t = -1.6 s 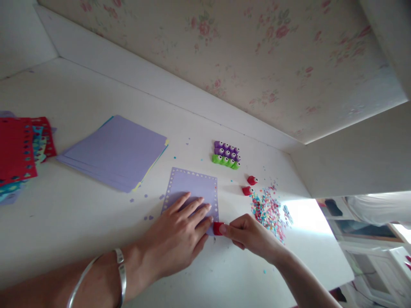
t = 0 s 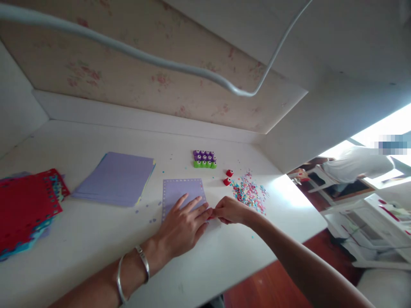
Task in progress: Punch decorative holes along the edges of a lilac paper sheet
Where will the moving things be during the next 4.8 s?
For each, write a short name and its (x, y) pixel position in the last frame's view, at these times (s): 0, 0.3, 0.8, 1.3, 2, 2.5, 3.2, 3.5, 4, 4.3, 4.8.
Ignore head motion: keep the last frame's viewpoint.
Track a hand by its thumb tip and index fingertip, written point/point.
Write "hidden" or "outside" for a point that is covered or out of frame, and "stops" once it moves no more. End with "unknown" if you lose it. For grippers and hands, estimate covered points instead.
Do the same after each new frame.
lilac paper sheet with punched edges: (183, 197) (182, 198) (177, 199) (177, 206) (179, 219) (177, 219) (177, 222) stops
red craft punch: (213, 214) (212, 213) (225, 199) (230, 192) stops
green craft punch: (213, 165) (213, 165) (213, 165) (213, 165) (209, 186) (203, 191) (201, 194) (201, 194) (199, 195) stops
left hand: (207, 223)/(214, 210) (200, 223)/(203, 209) (199, 217)/(199, 202) (196, 215)/(198, 201) (196, 202)/(196, 188) (192, 192)/(193, 196) (190, 191)/(190, 197) (190, 191)/(190, 197) (190, 193)/(190, 199) (192, 192)/(192, 198) (191, 214)/(191, 200)
right hand: (210, 213)/(225, 224) (212, 213)/(228, 224) (229, 196)/(225, 200) (222, 170)/(216, 166) (213, 186)/(210, 182) (207, 193)/(203, 188) (205, 195)/(201, 190) (205, 196)/(201, 191) (204, 197)/(196, 194) (201, 198)/(196, 194) (198, 195)/(198, 197)

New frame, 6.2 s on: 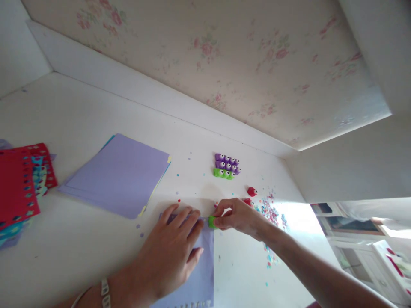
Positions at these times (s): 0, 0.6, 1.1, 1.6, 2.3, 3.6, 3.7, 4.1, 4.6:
lilac paper sheet with punched edges: (183, 264) (184, 267) (186, 266) (189, 243) stops
green craft punch: (213, 222) (219, 227) (228, 230) (245, 210) (269, 197) (263, 196) stops
green craft punch: (217, 172) (217, 172) (217, 172) (217, 172) (217, 172) (232, 178) (231, 175) (214, 149) (210, 142)
cluster of purple craft punches: (227, 163) (227, 163) (227, 163) (227, 163) (227, 163) (238, 166) (238, 165) (221, 142) (217, 135)
left hand: (205, 248)/(206, 225) (205, 249)/(207, 226) (203, 245)/(208, 226) (196, 242)/(208, 222) (197, 237)/(205, 218) (238, 180)/(245, 173) (238, 176)/(244, 171) (220, 152)/(225, 148) (218, 147)/(221, 141)
right hand: (212, 225)/(216, 220) (223, 229)/(219, 224) (231, 233)/(224, 228) (252, 214)/(242, 207) (274, 198)/(272, 193) (284, 216)/(280, 207) (285, 218)/(280, 210) (282, 214)/(277, 207) (273, 216)/(268, 209)

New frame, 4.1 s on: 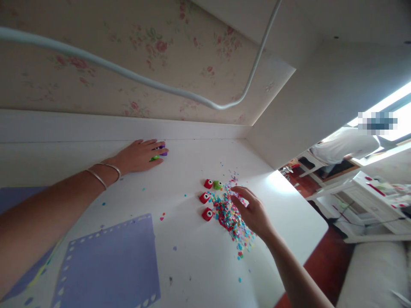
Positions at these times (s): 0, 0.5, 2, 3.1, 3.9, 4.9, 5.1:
lilac paper sheet with punched edges: (110, 265) (110, 265) (110, 265) (110, 265) (110, 265) (110, 265) (100, 288)
red craft punch: (207, 214) (207, 214) (190, 189) (189, 189) (196, 188) stops
red craft punch: (205, 198) (205, 198) hidden (183, 190) (190, 188) (185, 190) (185, 190)
red craft punch: (208, 184) (208, 184) (198, 188) (196, 188) (203, 187) stops
green craft punch: (154, 158) (140, 154) (123, 157) stops
cluster of purple craft punches: (159, 149) (145, 145) (135, 145) stops
left hand: (161, 159)/(167, 153) (150, 156)/(156, 148) (188, 195)/(192, 190) (189, 194)/(191, 192) (194, 194)/(196, 186) (82, 273)/(97, 260) (90, 270)/(106, 254)
right hand: (233, 197)/(230, 191) (216, 204)/(213, 199) (201, 188)/(195, 188) (203, 186)/(194, 187) (215, 182)/(208, 175) (182, 166)/(175, 165) (146, 162)/(134, 155)

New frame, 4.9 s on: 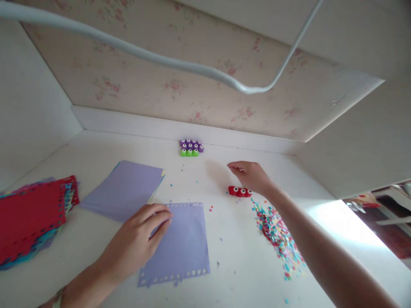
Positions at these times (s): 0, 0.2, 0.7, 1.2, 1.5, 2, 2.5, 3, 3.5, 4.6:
lilac paper sheet with punched edges: (177, 241) (176, 241) (177, 240) (174, 243) (178, 244) (177, 251) (176, 255) stops
green craft punch: (195, 153) (195, 153) (199, 155) (204, 181) (208, 204) (205, 208) (204, 210) (199, 218) stops
left hand: (169, 224)/(175, 220) (172, 225)/(179, 218) (184, 212)/(186, 205) (191, 215)/(191, 207) (189, 208)/(187, 213) (191, 213)/(188, 217) (191, 215)/(189, 220) (192, 217)/(197, 211) (189, 256)/(191, 233) (187, 257)/(189, 233)
right hand: (233, 168)/(226, 167) (204, 159)/(195, 152) (201, 156)/(195, 153) (203, 179)/(203, 174) (210, 203)/(207, 197) (205, 213)/(202, 203) (205, 215)/(200, 205) (199, 221)/(196, 210) (197, 215)/(200, 219) (198, 217)/(204, 219)

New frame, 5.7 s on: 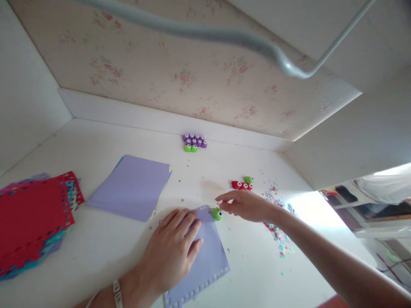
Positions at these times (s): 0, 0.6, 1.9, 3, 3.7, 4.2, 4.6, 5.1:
lilac paper sheet with punched edges: (193, 253) (192, 250) (192, 250) (190, 248) (189, 253) (190, 257) (189, 259) (188, 260)
green craft punch: (216, 214) (245, 187) hidden (242, 179) stops
green craft punch: (194, 149) (194, 149) (194, 149) (216, 213) (213, 216) (208, 220) stops
left hand: (201, 238)/(203, 224) (199, 237)/(204, 224) (201, 239)/(202, 225) (197, 221)/(199, 211) (201, 212)/(199, 217) (201, 213)/(199, 217) (197, 213)/(196, 219) (196, 214)/(196, 220)
right hand: (220, 209)/(216, 206) (250, 188)/(244, 187) (200, 153)/(192, 145) (223, 216)/(219, 211) (221, 221)/(214, 215) (215, 225)/(207, 222) (211, 217)/(223, 224) (209, 219)/(224, 225)

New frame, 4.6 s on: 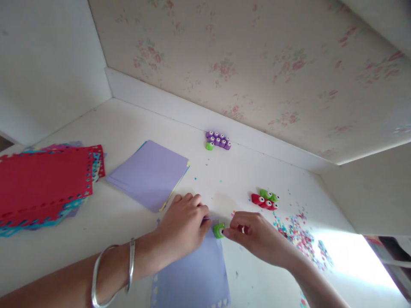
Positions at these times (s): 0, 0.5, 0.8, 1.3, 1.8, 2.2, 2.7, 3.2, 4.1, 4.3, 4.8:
green craft punch: (219, 230) (218, 231) (217, 230) (219, 232) (231, 240) (234, 239) (267, 190) (259, 190) hidden hidden (263, 192)
green craft punch: (209, 146) (209, 146) (209, 146) (209, 146) (209, 146) (209, 146) (209, 146) (209, 146) (209, 146) (210, 150) (232, 193)
left hand: (209, 218)/(207, 225) (208, 220)/(206, 226) (208, 220)/(205, 226) (209, 222)/(206, 226) (209, 222)/(207, 227) (207, 221)/(207, 224) (207, 221)/(207, 223) (206, 221)/(207, 224) (208, 221)/(206, 224) (209, 221)/(210, 220) (209, 234)/(202, 233)
right hand: (224, 228)/(237, 241) (222, 230)/(239, 242) (223, 231)/(238, 240) (224, 235)/(236, 243) (238, 239)/(249, 250) (242, 243)/(232, 243) (275, 191)/(268, 191) (267, 190)/(260, 191) (213, 150)/(209, 143) (212, 149)/(209, 147) (240, 192)/(237, 188)

